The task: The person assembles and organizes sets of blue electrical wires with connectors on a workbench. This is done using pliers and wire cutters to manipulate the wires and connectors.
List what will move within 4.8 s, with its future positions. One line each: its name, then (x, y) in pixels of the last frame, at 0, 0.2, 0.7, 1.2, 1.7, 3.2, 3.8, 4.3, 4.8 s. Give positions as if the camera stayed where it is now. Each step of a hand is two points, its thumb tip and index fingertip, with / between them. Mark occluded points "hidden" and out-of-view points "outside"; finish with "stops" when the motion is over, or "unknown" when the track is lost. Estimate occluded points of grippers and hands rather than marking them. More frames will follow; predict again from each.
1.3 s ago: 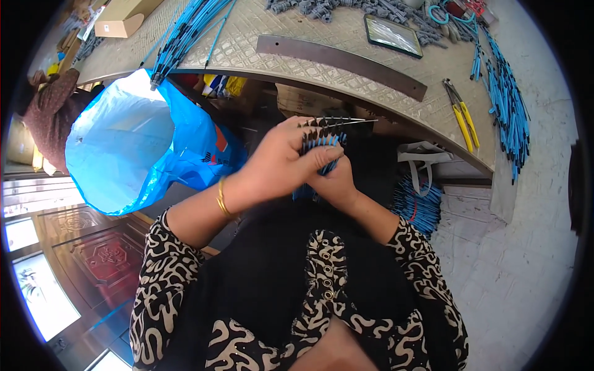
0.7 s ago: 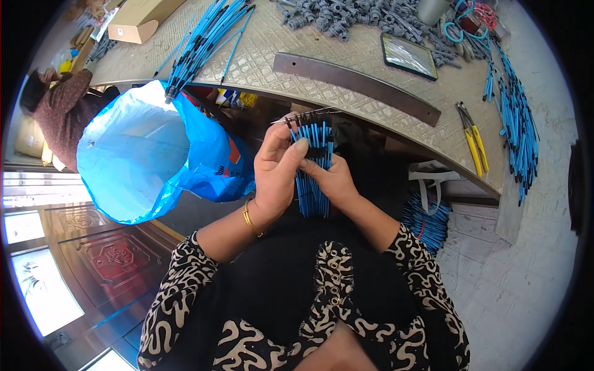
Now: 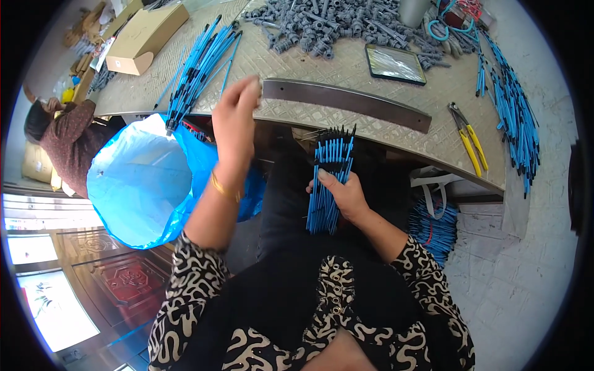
bundle of blue rods with black tips: (329, 182) (326, 183) (324, 183) (323, 178) (324, 178) (320, 176) (320, 178) stops
small gray plastic connector: hidden hidden (279, 43) (291, 126) (296, 133) (299, 124) (296, 126) (296, 132) (291, 129)
left hand: (256, 85)/(257, 79) (276, 38)/(271, 37) (281, 46)/(281, 44) (292, 105)/(290, 111) (301, 113)/(295, 118) (301, 140)/(302, 118) (297, 140)/(300, 119) (294, 152)/(297, 127) (295, 147)/(291, 121)
right hand: (320, 172)/(315, 175) (317, 177)/(312, 181) (314, 179)/(309, 184) (314, 174)/(308, 178) (314, 171)/(309, 177) (308, 175)/(307, 179) (311, 173)/(307, 178) (307, 176)/(304, 180) (303, 178)/(302, 181)

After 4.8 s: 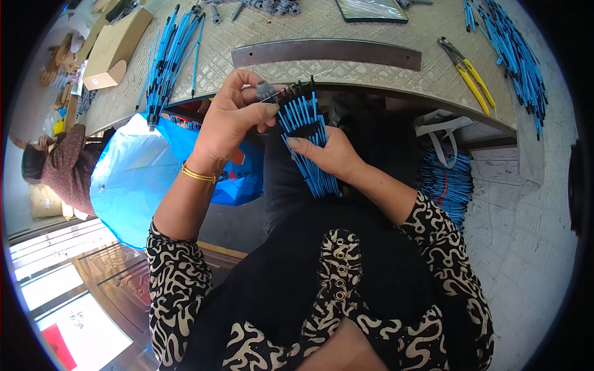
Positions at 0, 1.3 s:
left hand: (273, 108)/(265, 84) (263, 85)/(267, 80)

